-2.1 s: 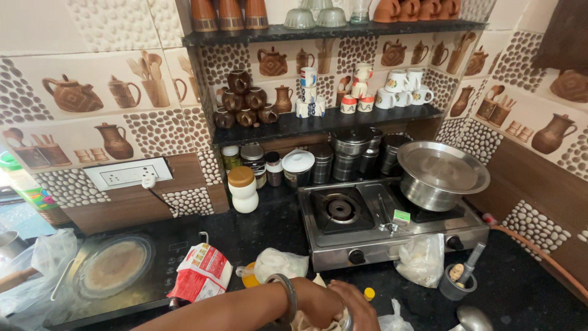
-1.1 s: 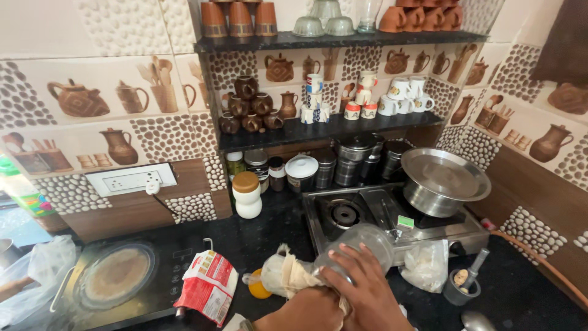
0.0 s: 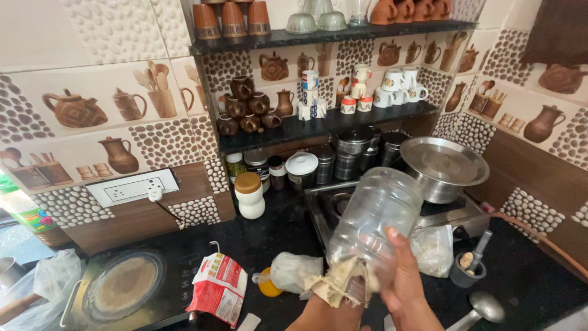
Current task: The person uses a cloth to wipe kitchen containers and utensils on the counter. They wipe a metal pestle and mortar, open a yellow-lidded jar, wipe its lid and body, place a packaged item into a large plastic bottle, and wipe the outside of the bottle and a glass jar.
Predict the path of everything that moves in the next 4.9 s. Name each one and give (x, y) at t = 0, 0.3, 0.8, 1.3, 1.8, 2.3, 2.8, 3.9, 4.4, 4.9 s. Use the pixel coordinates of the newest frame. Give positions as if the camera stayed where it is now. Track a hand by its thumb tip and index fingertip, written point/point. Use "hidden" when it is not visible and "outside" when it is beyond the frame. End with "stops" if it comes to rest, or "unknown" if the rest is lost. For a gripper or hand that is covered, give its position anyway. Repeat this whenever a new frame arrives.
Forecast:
large clear plastic jar: (375, 223) (375, 229) (372, 239) (393, 242) (397, 230) (389, 228) (395, 232) (433, 226) (417, 237) (394, 239)
beige cloth: (342, 279) (364, 282) (331, 285) (360, 282) (372, 285) (348, 292) (367, 287) (354, 291) (353, 261) (342, 247)
left hand: (376, 319)/(370, 276) (358, 291)/(366, 272) (343, 275)/(361, 265) (364, 288)/(381, 274) (368, 279)/(377, 262) (383, 292)/(389, 269) (349, 302)/(368, 263) (340, 302)/(344, 261) (370, 310)/(365, 267) (330, 221)/(352, 212)
right hand: (393, 230)/(375, 224) (414, 246)/(363, 226) (393, 247)/(370, 243) (424, 249)/(389, 241) (415, 254)/(397, 235) (420, 240)/(391, 233) (436, 256)/(377, 234) (455, 244)/(428, 241) (454, 248)/(408, 243) (415, 272)/(390, 233)

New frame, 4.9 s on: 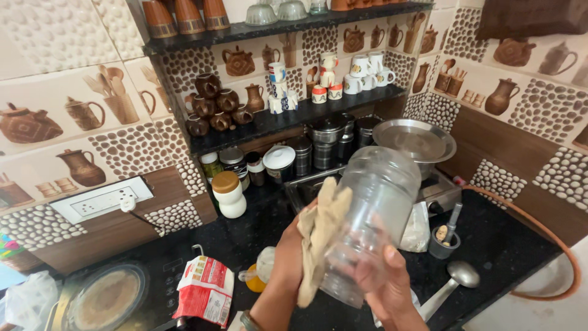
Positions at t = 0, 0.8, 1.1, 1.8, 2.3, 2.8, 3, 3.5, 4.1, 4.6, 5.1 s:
large clear plastic jar: (369, 221) (330, 259) (327, 267) (330, 258) (354, 231) (350, 245) (341, 258) (342, 265) (329, 280) stops
beige cloth: (320, 234) (298, 229) (290, 240) (300, 258) (317, 258) (300, 270) (295, 312) (293, 328) stops
small filled translucent plastic packet: (266, 264) (266, 264) (266, 264) (266, 264) (266, 264) (266, 264) (266, 264) (266, 264) (283, 234) (278, 203) (316, 238)
left hand: (305, 211)/(328, 200) (286, 197)/(308, 201) (282, 225)/(301, 224) (288, 247)/(292, 229) (315, 253)/(305, 232) (290, 252)/(304, 241) (290, 273)/(310, 271) (277, 292)/(269, 252) (285, 265)/(285, 250) (297, 245)/(292, 224) (312, 268)/(315, 250)
right hand: (389, 250)/(367, 216) (356, 268)/(335, 243) (374, 250)/(350, 238) (385, 220)/(344, 222) (337, 251)/(374, 227) (358, 253)/(372, 213) (369, 251)/(352, 219) (329, 278)/(377, 249) (324, 295)/(365, 249) (320, 277)/(357, 217) (333, 270)/(327, 233)

